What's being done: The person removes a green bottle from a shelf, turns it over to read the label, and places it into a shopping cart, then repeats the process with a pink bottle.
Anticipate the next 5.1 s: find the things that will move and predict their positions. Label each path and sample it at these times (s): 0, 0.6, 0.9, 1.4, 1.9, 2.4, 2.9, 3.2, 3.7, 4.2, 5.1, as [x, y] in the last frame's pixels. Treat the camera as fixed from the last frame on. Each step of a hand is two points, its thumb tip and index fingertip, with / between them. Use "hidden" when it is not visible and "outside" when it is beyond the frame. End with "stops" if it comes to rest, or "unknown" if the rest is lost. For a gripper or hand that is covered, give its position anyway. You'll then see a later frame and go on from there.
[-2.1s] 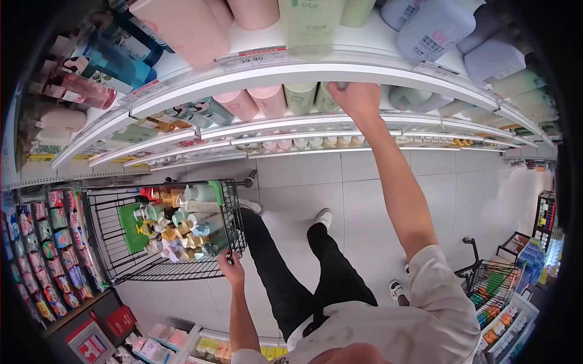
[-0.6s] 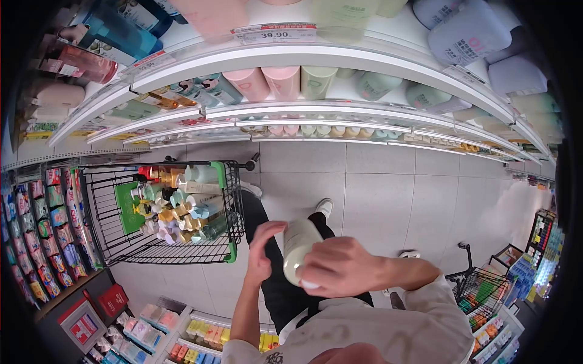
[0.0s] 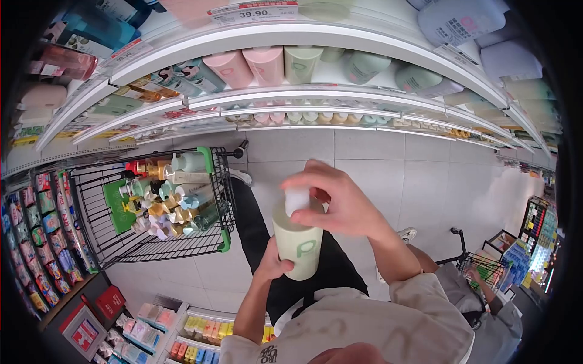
pale green pump bottle: [298, 237] [303, 218] [300, 217] [302, 206] [313, 211] [321, 222] [314, 229] [311, 229] [315, 225] [314, 215] [314, 212]
left hand: [288, 266]/[302, 230] [283, 231]/[299, 214] [274, 229]/[294, 213] [309, 240]/[279, 205] [319, 267]/[286, 216] [332, 293]/[301, 238] [327, 296]/[302, 248] [325, 293]/[310, 257] [316, 282]/[316, 266] [304, 269]/[308, 251] [317, 266]/[308, 249]
right hand: [298, 216]/[289, 188] [316, 199]/[304, 173] [315, 198]/[301, 173] [319, 198]/[297, 179] [349, 180]/[289, 186] [358, 183]/[284, 187] [348, 185]/[275, 196] [345, 186]/[270, 199] [345, 184]/[273, 194] [340, 178]/[279, 179] [341, 180]/[281, 175]

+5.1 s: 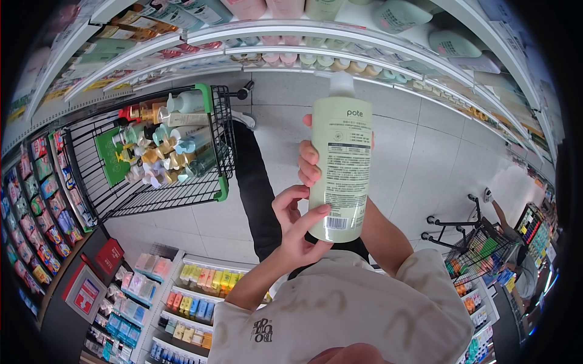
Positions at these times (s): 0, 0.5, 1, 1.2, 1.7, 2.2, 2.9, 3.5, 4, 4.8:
pale green pump bottle: [340, 166] [337, 168] [336, 168] [338, 166] [341, 167] [346, 168] [342, 168] [342, 166] [353, 169] [392, 196]
left hand: [333, 230]/[328, 210] [332, 233]/[326, 210] [332, 234]/[321, 211] [332, 233]/[323, 210] [338, 236]/[325, 213] [343, 240]/[328, 214] [333, 235]/[327, 214] [330, 236]/[324, 212] [335, 236]/[326, 211] [362, 252]/[366, 254]
right hand: [375, 133]/[303, 115] [372, 135]/[299, 120] [373, 133]/[299, 118] [374, 129]/[303, 118] [379, 128]/[306, 117] [385, 130]/[310, 118] [378, 130]/[306, 118] [377, 129]/[306, 116] [386, 134]/[320, 117] [429, 157]/[366, 141]

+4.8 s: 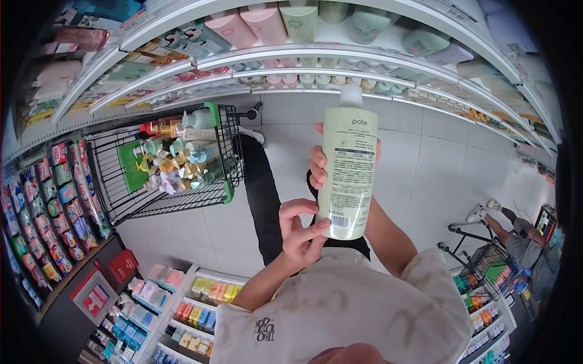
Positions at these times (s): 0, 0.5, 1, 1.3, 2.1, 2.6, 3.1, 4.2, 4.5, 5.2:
pale green pump bottle: [348, 170] [409, 200] [407, 207] [385, 223] [153, 187] [131, 169] [171, 150] [213, 144] [211, 145] [215, 147]
left hand: [331, 227]/[328, 222] [356, 238]/[352, 236] [351, 240]/[349, 241] [306, 242]/[313, 229] [174, 198]/[198, 179] [158, 196]/[171, 175] [182, 168]/[185, 162] [220, 152]/[223, 148] [215, 149]/[223, 150] [222, 158]/[226, 159]
right hand: [383, 136]/[318, 126] [428, 168]/[366, 140] [429, 171]/[368, 139] [416, 193]/[342, 165] [207, 203]/[184, 171] [173, 184]/[145, 176] [340, 134]/[339, 129] [354, 221]/[356, 214] [356, 221]/[357, 215] [354, 215]/[354, 209]

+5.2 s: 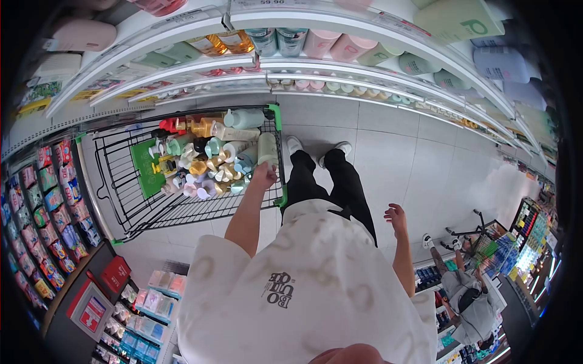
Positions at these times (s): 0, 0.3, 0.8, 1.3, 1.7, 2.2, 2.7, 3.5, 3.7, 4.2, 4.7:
pale green pump bottle: [267, 150] [261, 146] [223, 153] stops
left hand: [266, 161]/[268, 161] [253, 147]/[257, 148] [275, 158]/[279, 161] [282, 163]/[279, 160] [278, 161]/[276, 163] [279, 162]/[275, 164] [263, 172]/[261, 174] [243, 182]/[245, 184] [244, 181]/[249, 184] [249, 182]/[252, 183] [259, 178]/[257, 179]
right hand: [391, 210]/[388, 205] [391, 209]/[389, 205] [389, 209]/[387, 204] [409, 208]/[407, 202] [401, 246]/[399, 244] [408, 241]/[406, 237] [388, 244]/[387, 241] [372, 211]/[370, 207] [368, 212]/[366, 209] [369, 211]/[368, 207] [397, 184]/[393, 181]

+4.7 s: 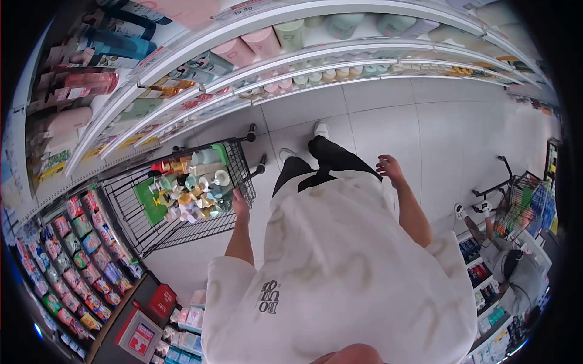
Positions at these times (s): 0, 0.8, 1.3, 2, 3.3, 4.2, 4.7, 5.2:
pink pump bottle: [262, 43] [262, 43] [262, 43] [262, 43] [262, 43] [256, 48] [264, 49] [260, 82]
black and green shopping cart: [175, 196] [175, 196] [176, 197] [164, 196] [155, 195] stops
left hand: [236, 188]/[240, 189] [230, 179]/[236, 184] [223, 182]/[230, 187] [206, 179]/[213, 183] [193, 174]/[202, 179] [196, 191]/[192, 184] [175, 166]/[185, 175] [194, 137]/[197, 130]
right hand: [380, 159]/[378, 157] [389, 159]/[388, 157] [376, 147]/[375, 146] [351, 148]/[351, 146] [260, 45]/[266, 34] [244, 36]/[261, 19] [265, 43]/[276, 42] [267, 66]/[276, 70]

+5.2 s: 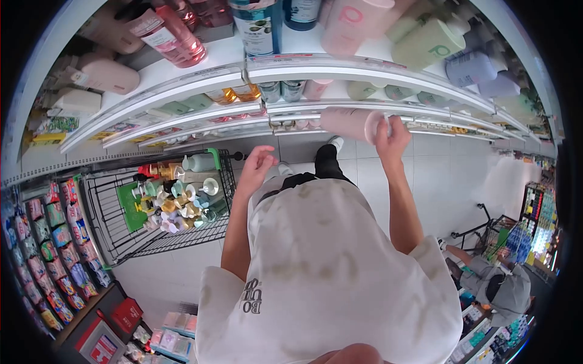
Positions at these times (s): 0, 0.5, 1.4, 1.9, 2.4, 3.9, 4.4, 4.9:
pink pump bottle: [354, 125] [319, 172] [316, 166] [341, 159] [365, 170] [376, 160] [347, 152] [332, 137]
left hand: [271, 156]/[272, 149] [272, 163]/[307, 151] [315, 201]/[304, 154] [364, 192]/[331, 142] [382, 205]/[365, 156] [414, 216]/[411, 166] [367, 191]/[367, 139] [346, 159]/[341, 113]
right hand: [382, 118]/[385, 123] [375, 149]/[374, 151] [345, 144]/[321, 129] [367, 172]/[356, 135] [408, 178]/[380, 150] [415, 140]/[387, 143] [379, 126]/[346, 127] [362, 110]/[327, 109]

